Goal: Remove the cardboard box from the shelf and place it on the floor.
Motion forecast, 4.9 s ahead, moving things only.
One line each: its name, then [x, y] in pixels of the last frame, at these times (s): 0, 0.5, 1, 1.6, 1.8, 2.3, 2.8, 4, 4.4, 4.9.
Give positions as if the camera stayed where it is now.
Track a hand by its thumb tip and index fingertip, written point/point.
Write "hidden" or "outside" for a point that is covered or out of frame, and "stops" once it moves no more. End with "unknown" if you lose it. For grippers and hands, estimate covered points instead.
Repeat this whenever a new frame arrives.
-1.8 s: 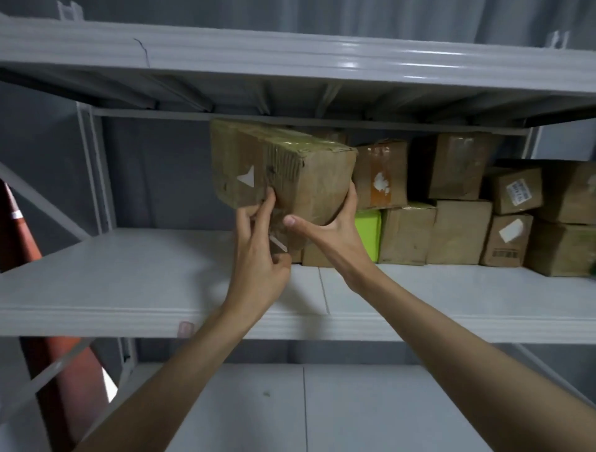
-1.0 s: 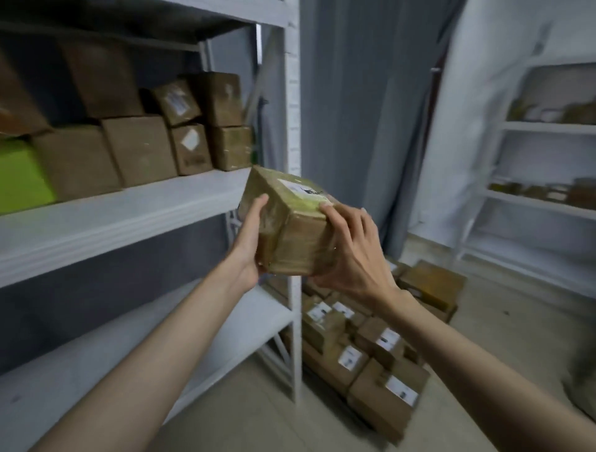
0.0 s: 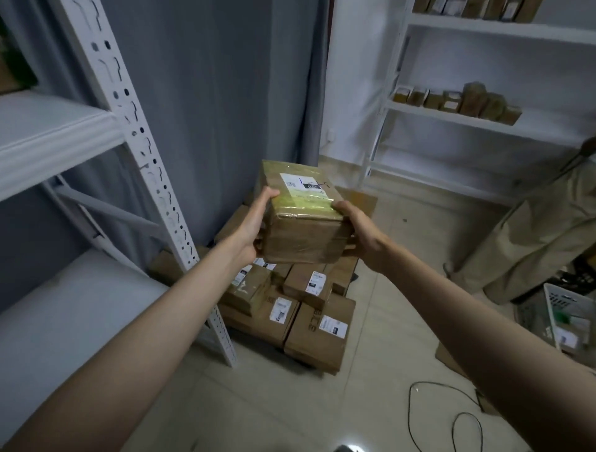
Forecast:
yellow-taped cardboard box: [303, 212] [297, 260] [291, 300] [280, 305] [278, 303] [273, 311] stops
left hand: [284, 188]/[287, 209] [287, 244]/[286, 255] [280, 290]/[279, 291] [269, 303]/[264, 296] [272, 304]/[263, 293] [268, 293]/[268, 287] [226, 319]/[220, 299] unknown
right hand: [332, 201]/[329, 214] [314, 251]/[309, 265] [300, 296]/[302, 301] [284, 313]/[286, 313] [283, 308]/[289, 304] [287, 289]/[281, 284] [273, 289]/[259, 284] unknown

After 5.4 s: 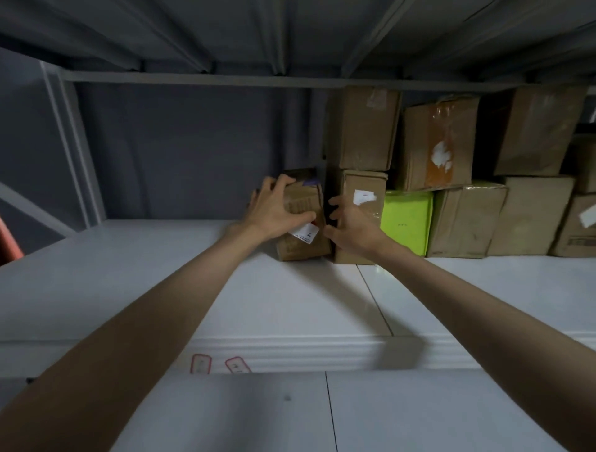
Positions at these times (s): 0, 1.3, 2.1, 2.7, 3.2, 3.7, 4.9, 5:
long cardboard box with purple stripe: [300, 219] [274, 292] hidden hidden hidden hidden outside outside
left hand: [314, 214]/[294, 181] [237, 245]/[243, 266] outside unknown
right hand: [322, 226]/[330, 201] [345, 249]/[326, 289] unknown

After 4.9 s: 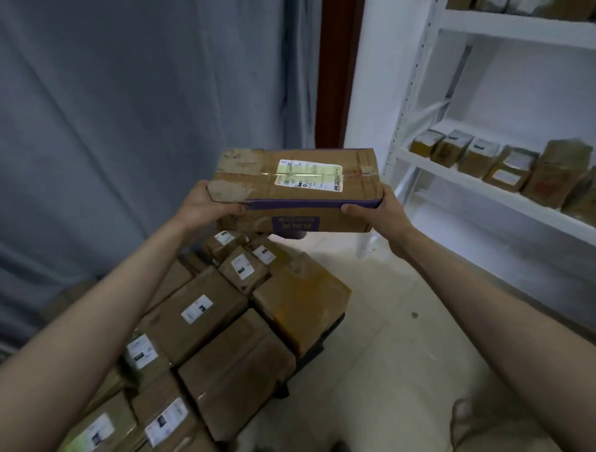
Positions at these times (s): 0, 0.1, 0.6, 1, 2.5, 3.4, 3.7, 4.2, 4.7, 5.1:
long cardboard box with purple stripe: [298, 188] [294, 183] [268, 177] [273, 183] [266, 244] stops
left hand: [244, 212]/[242, 195] [244, 207]/[238, 191] [238, 194]/[222, 182] [252, 193]/[234, 188] [290, 236]/[289, 248] [275, 242]/[271, 256] [272, 244]/[266, 251] [258, 231]/[245, 236] [244, 220]/[222, 226] [178, 319]/[139, 337]
right hand: [340, 203]/[359, 183] [338, 191]/[351, 172] [304, 170]/[314, 159] [301, 162]/[312, 158] [265, 212]/[257, 213] [269, 223]/[261, 224] [276, 219]/[268, 219] [272, 204]/[262, 203] [248, 188]/[233, 188] [179, 267]/[155, 271]

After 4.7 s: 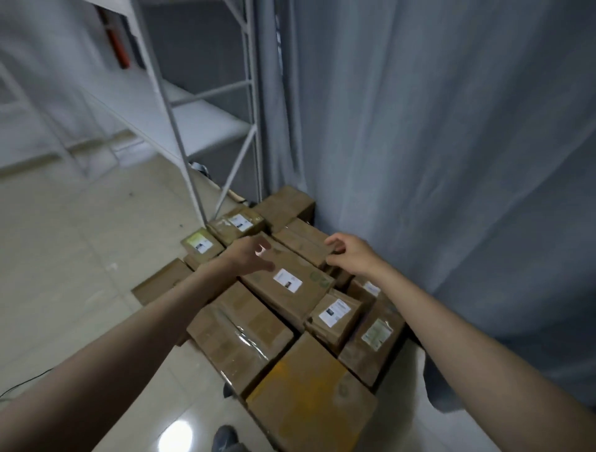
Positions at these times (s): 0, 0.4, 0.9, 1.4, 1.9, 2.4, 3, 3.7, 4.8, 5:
left hand: [274, 267]/[269, 248] [127, 227]/[123, 209] outside outside outside outside outside outside outside outside
right hand: [327, 260]/[325, 244] [181, 215]/[181, 201] [19, 153]/[20, 140] [4, 92]/[7, 82] [11, 45]/[13, 38] [13, 1]/outside outside outside outside outside

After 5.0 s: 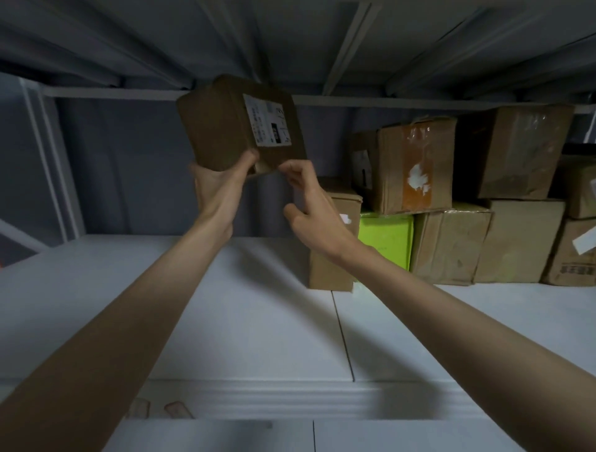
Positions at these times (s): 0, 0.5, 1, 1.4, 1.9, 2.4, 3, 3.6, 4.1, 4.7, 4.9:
cardboard box labeled 3-1-13: [242, 127] [187, 143] [259, 238] [468, 257] outside hidden hidden hidden hidden outside outside
left hand: [255, 150]/[211, 154] [186, 173]/[152, 179] [166, 311]/[188, 261] [370, 301]/[366, 270] outside unknown
right hand: [293, 211]/[286, 173] [298, 235]/[297, 195] [356, 330]/[391, 240] [551, 385]/[554, 290] unknown

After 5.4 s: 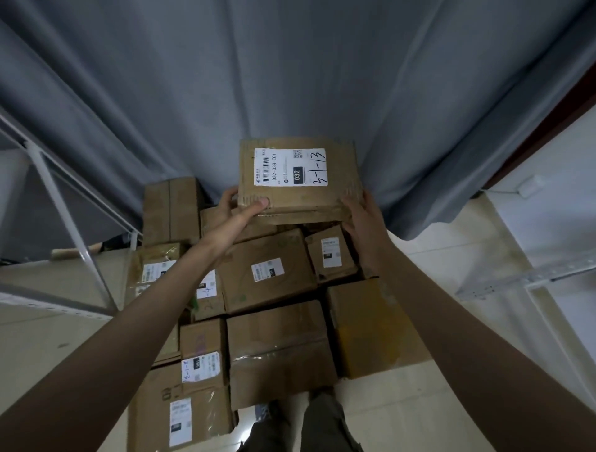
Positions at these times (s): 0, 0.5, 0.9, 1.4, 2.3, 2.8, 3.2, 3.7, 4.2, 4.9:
cardboard box labeled 3-1-13: [299, 179] [308, 157] [317, 197] [298, 204] [291, 208] [289, 208] [289, 208] [289, 208] hidden hidden
left hand: [267, 199]/[249, 187] [290, 170]/[270, 167] [300, 200]/[288, 199] [300, 239]/[297, 231] [296, 254]/[291, 242] [296, 262]/[290, 250] [264, 270]/[255, 250] [43, 446]/[22, 394] outside unknown
right hand: [339, 195]/[349, 184] [347, 160]/[350, 164] [338, 203]/[340, 206] [303, 212]/[311, 223] [287, 220]/[285, 223] [303, 240]/[301, 238] [284, 245]/[280, 238] [73, 393]/[75, 369] outside unknown

